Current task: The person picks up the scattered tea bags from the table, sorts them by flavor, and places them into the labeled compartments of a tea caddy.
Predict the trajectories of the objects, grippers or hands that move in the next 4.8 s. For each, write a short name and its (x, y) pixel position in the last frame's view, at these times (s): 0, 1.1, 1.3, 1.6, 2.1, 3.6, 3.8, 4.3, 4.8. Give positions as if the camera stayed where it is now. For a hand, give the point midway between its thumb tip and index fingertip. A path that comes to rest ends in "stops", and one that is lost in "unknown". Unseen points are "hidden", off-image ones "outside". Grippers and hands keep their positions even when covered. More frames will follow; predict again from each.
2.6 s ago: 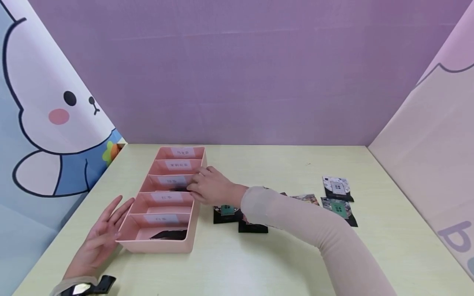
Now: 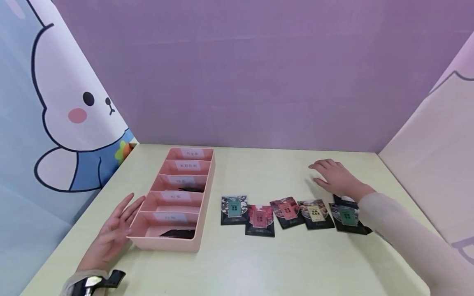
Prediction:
white and black tea bag: (344, 200) (346, 195) (346, 195) (346, 195) (346, 191) (306, 168) (298, 166) (279, 165) (257, 166)
right hand: (311, 174) (343, 189) (344, 190) (345, 191) (344, 185) (311, 160) (303, 159) (284, 158) (262, 158)

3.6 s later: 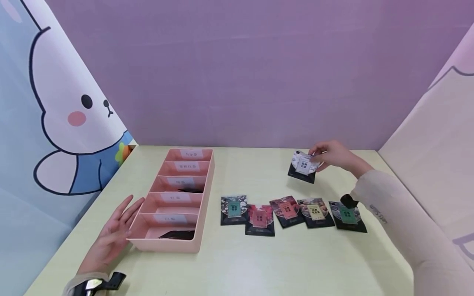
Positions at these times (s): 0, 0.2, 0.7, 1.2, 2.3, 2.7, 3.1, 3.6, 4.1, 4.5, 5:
white and black tea bag: (304, 167) (296, 165) (277, 164) (255, 166) (205, 190) (182, 202) (158, 219) (152, 222) (148, 234) (139, 239) (139, 240)
right hand: (309, 159) (302, 157) (283, 157) (260, 157) (209, 179) (186, 191) (164, 207) (154, 212) (152, 229) (151, 243) (148, 249)

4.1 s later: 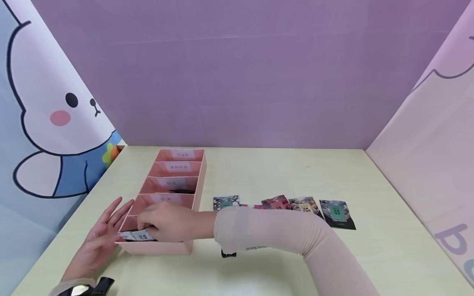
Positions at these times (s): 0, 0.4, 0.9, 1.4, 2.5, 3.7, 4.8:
white and black tea bag: (138, 236) (128, 242) (128, 243) (127, 242) (138, 238) stops
right hand: (142, 231) (141, 245) (138, 252) (141, 246) (148, 246) (219, 206) (224, 205)

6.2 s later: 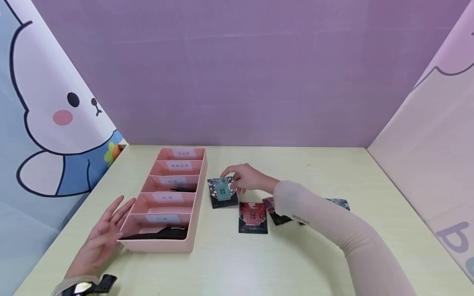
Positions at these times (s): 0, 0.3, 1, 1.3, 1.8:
teal and black tea bag: (223, 192) (221, 183) (211, 157) (202, 151) (190, 152)
right hand: (223, 182) (222, 173) (216, 149) (208, 143) (196, 144)

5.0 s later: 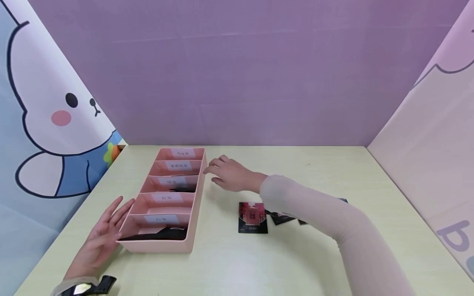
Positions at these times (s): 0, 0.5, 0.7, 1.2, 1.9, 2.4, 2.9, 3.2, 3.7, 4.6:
red and black tea bag: (253, 217) (253, 217) (253, 217) (253, 217) (252, 218) (252, 219) (252, 221) (251, 220) (247, 208) (240, 188)
right hand: (206, 177) (219, 187) (226, 189) (246, 204) (252, 213) (249, 213) (249, 211) (250, 208) (248, 196) (244, 176)

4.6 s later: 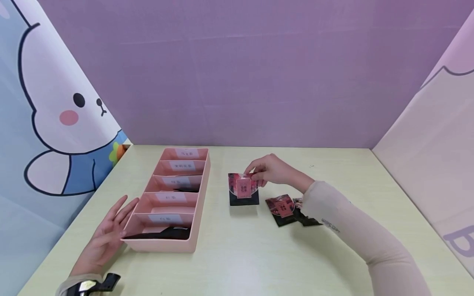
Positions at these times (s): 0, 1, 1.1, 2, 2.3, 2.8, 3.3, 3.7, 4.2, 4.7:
red and black tea bag: (244, 189) (226, 174) (221, 174) (183, 185) (180, 194) (178, 207) (175, 211) (175, 210) (180, 210) (180, 210)
right hand: (248, 177) (231, 164) (227, 163) (191, 175) (188, 183) (183, 202) (184, 215) (183, 217) (186, 212) (222, 201)

